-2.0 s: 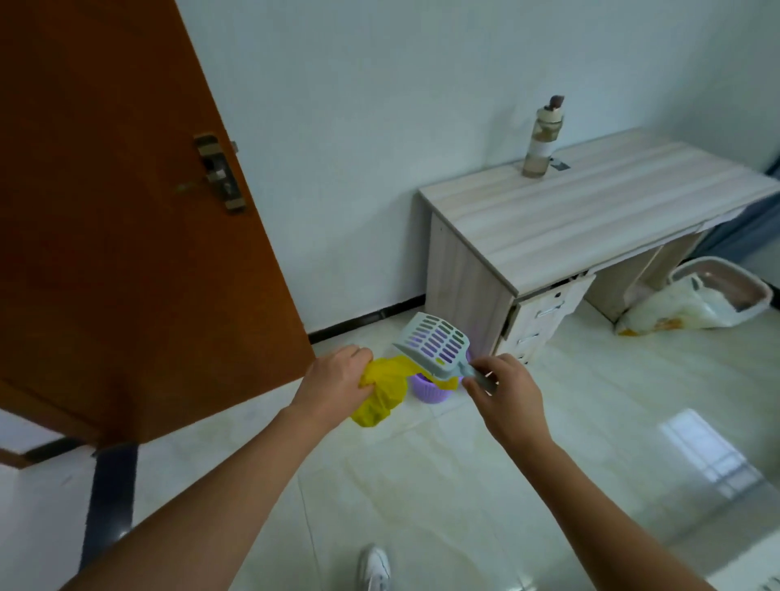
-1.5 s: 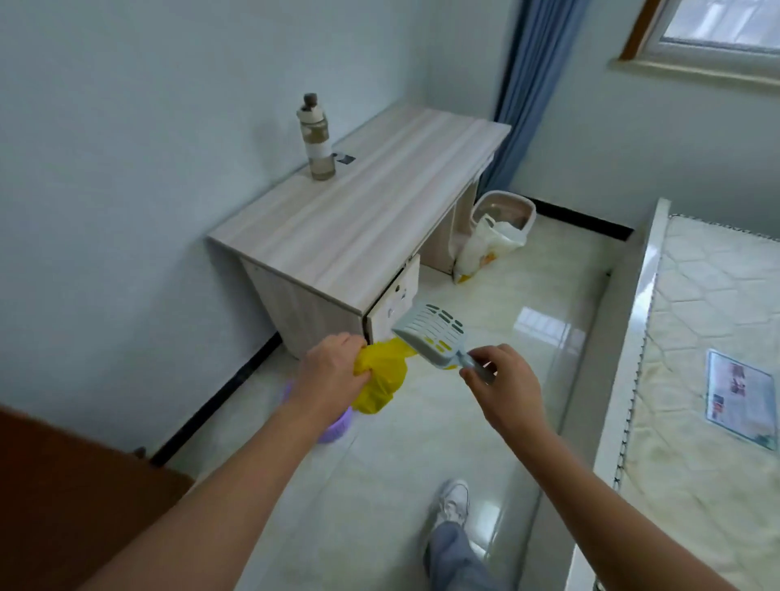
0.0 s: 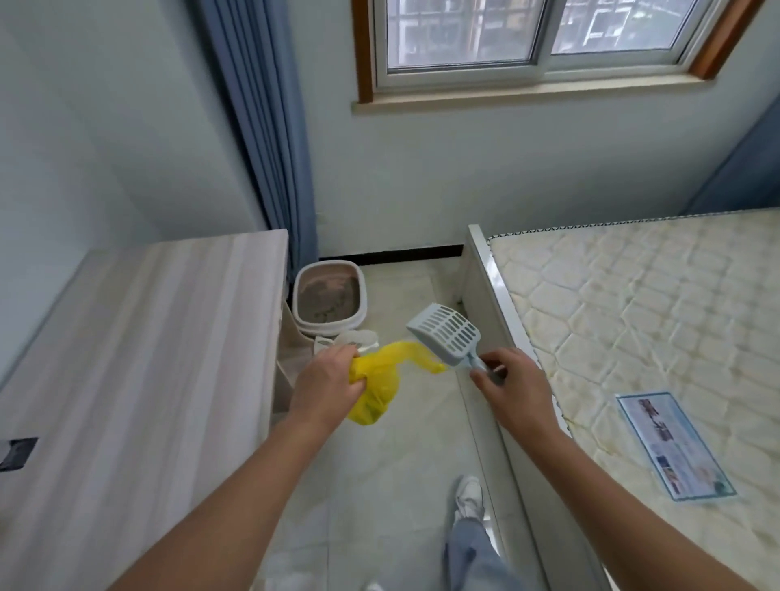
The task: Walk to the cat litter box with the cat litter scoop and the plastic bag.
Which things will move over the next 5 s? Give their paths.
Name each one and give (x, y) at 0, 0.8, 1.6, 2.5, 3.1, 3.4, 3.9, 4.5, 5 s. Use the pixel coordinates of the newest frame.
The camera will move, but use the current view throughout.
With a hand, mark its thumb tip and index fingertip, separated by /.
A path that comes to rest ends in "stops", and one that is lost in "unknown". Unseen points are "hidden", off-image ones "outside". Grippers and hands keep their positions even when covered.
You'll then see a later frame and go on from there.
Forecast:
light blue litter scoop: (450, 336) (456, 190) (418, 175) (412, 255) (401, 254) (394, 256) (392, 256) (380, 267) (369, 274)
yellow plastic bag: (378, 379) (383, 260) (373, 220) (385, 275) (379, 280) (374, 286) (377, 283) (374, 290) (378, 302)
left hand: (362, 378)/(357, 362) (376, 248)/(372, 245) (368, 210)/(363, 207) (382, 273)/(379, 270) (377, 273)/(374, 272) (374, 280)/(369, 280) (378, 277)/(372, 277) (371, 290)/(368, 289) (375, 300)/(371, 298)
right hand: (473, 373)/(477, 366) (468, 227)/(471, 226) (432, 202)/(434, 202) (420, 269)/(421, 269) (408, 264)/(410, 265) (401, 266)/(403, 266) (398, 267)/(400, 267) (386, 275)/(388, 275) (376, 283)/(378, 282)

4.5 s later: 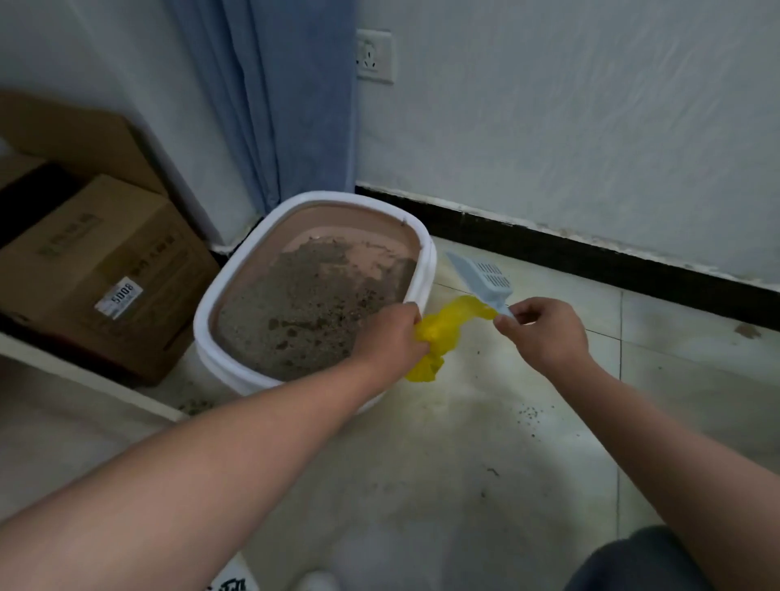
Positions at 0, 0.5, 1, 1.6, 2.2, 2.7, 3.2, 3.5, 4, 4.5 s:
light blue litter scoop: (485, 283) (425, 296) (386, 298) (358, 293) (326, 346) (312, 348) (308, 351) (340, 352) stops
yellow plastic bag: (439, 335) (435, 374) (444, 386) (419, 400) (419, 400) (419, 400) (419, 400) (419, 400) (429, 397) (479, 388)
left hand: (422, 341)/(415, 331) (423, 375)/(414, 361) (431, 381)/(421, 366) (395, 368)/(376, 362) (302, 395)/(286, 385) (301, 394)/(285, 384) (304, 394)/(285, 385) (363, 350)/(344, 349) (437, 384)/(427, 366) (458, 355)/(466, 352)
right hand: (495, 313)/(504, 315) (450, 325)/(458, 322) (422, 325)/(429, 320) (394, 312)/(401, 307) (360, 340)/(364, 332) (352, 343)/(356, 334) (349, 337)/(357, 332) (390, 310)/(388, 313) (458, 370)/(454, 354) (476, 348)/(476, 353)

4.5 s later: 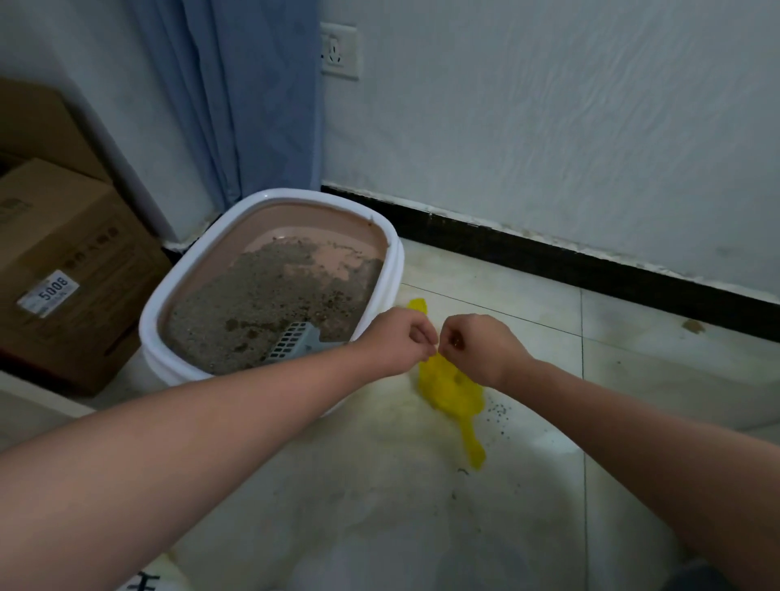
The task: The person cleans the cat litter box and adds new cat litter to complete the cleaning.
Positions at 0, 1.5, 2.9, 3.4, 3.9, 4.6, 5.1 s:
yellow plastic bag: (448, 384) (429, 362) (452, 381) (432, 368) (440, 347) (444, 347) (455, 348)
left hand: (426, 350)/(435, 345) (421, 340)/(420, 333) (435, 354)/(432, 342) (413, 344)/(406, 342) (396, 337)/(390, 342) (414, 337)/(413, 331) (400, 303)/(379, 326)
right hand: (444, 342)/(445, 347) (445, 341)/(450, 342) (449, 341)/(446, 346) (453, 341)/(459, 338) (483, 327)/(483, 327) (478, 321)/(480, 338) (512, 308)/(514, 330)

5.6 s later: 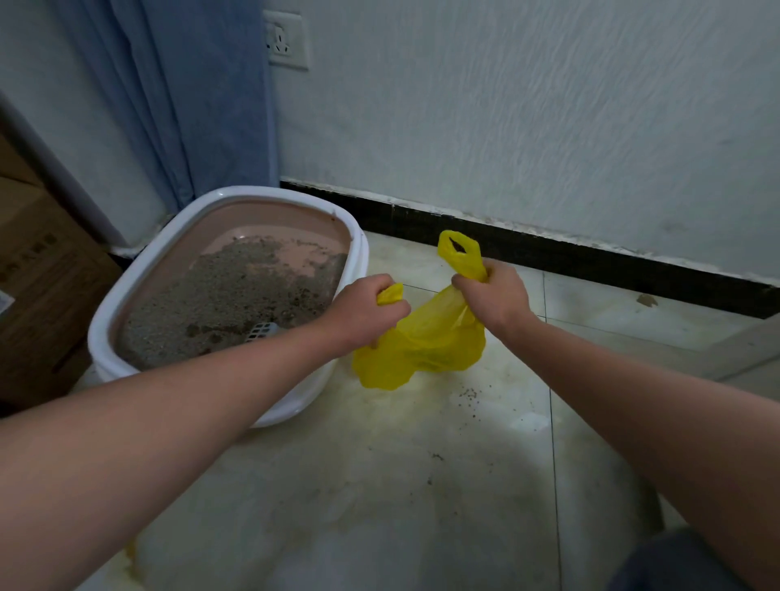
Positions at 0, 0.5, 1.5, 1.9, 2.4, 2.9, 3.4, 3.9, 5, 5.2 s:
yellow plastic bag: (423, 338) (402, 349) (406, 384) (415, 374) (416, 375) (417, 378) (415, 355) (426, 337) (429, 327) (430, 293)
left hand: (408, 302)/(389, 310) (394, 326)/(399, 335) (346, 376)/(347, 383) (368, 398)/(377, 342) (408, 382)/(382, 344) (384, 359)/(387, 362) (393, 338)/(385, 339) (401, 322)/(369, 299) (384, 308)/(388, 310) (376, 251)/(380, 248)
right hand: (453, 273)/(457, 279) (446, 300)/(430, 309) (435, 381)/(456, 382) (450, 399)/(466, 344) (430, 369)/(451, 324) (459, 353)/(456, 343) (460, 337)/(463, 339) (472, 340)/(458, 336) (476, 314)/(464, 314) (481, 285)/(466, 284)

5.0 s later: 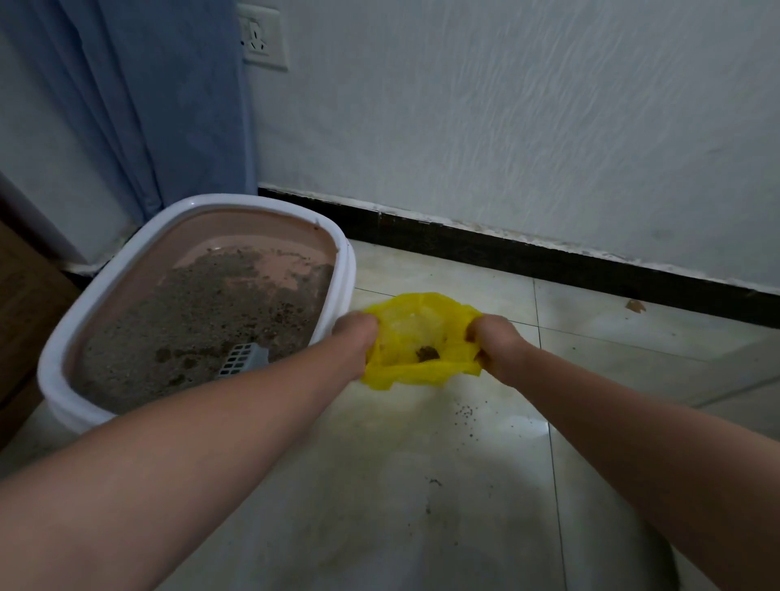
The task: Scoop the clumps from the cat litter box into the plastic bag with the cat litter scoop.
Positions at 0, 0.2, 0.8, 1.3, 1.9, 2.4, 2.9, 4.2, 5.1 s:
light blue litter scoop: (246, 359) (246, 359) (246, 359) (246, 359) (246, 359) (246, 359) (261, 366) (291, 313) (267, 332)
yellow plastic bag: (420, 340) (420, 304) (422, 336) (401, 345) (400, 334) (425, 304) stops
left hand: (375, 324)/(378, 325) (366, 265)/(369, 261) (400, 293)/(418, 273) (375, 362)/(384, 320) (383, 301)/(377, 277) (248, 342)/(234, 300) (177, 430)/(159, 368) (148, 439)/(120, 423) (147, 439)/(123, 420)
right hand: (473, 330)/(460, 330) (477, 299)/(461, 298) (442, 328)/(444, 296) (416, 356)/(424, 317) (398, 314)/(403, 293) (283, 337)/(287, 306) (265, 370)/(281, 353) (301, 291)/(307, 295) (254, 313)/(274, 318)

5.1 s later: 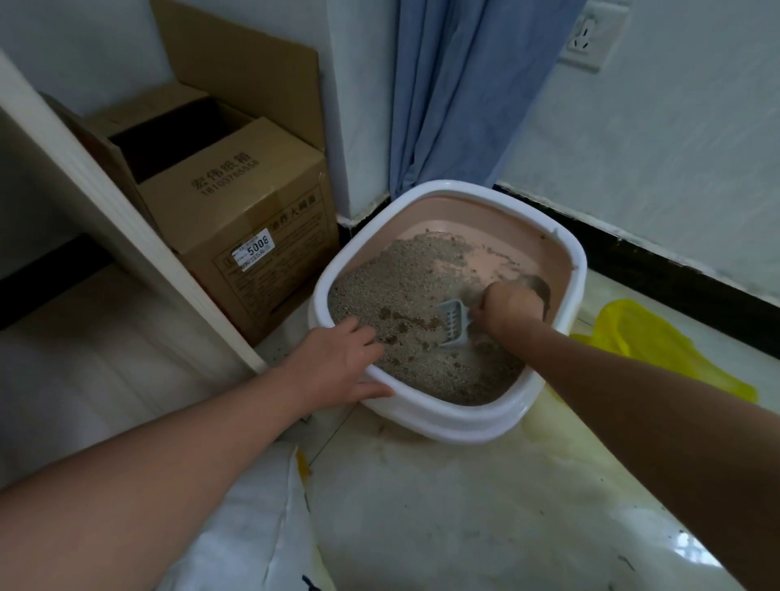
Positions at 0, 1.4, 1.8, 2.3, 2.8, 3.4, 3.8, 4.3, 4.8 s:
light blue litter scoop: (453, 322) (421, 317) (448, 311) (437, 314) (390, 319) (396, 304) (404, 297) (449, 296) (594, 310)
left hand: (392, 388)/(370, 362) (392, 387)/(368, 358) (391, 388)/(366, 359) (391, 386)/(368, 357) (392, 387)/(367, 358) (391, 389)/(367, 361) (392, 387)/(370, 358) (395, 389)/(366, 362) (525, 353)/(488, 364)
right hand: (477, 305)/(494, 316) (455, 299)/(463, 322) (477, 292)/(495, 315) (465, 296)/(479, 316) (423, 309)/(425, 328) (441, 304)/(436, 322) (451, 298)/(448, 320) (510, 299)/(522, 329) (683, 332)/(666, 355)

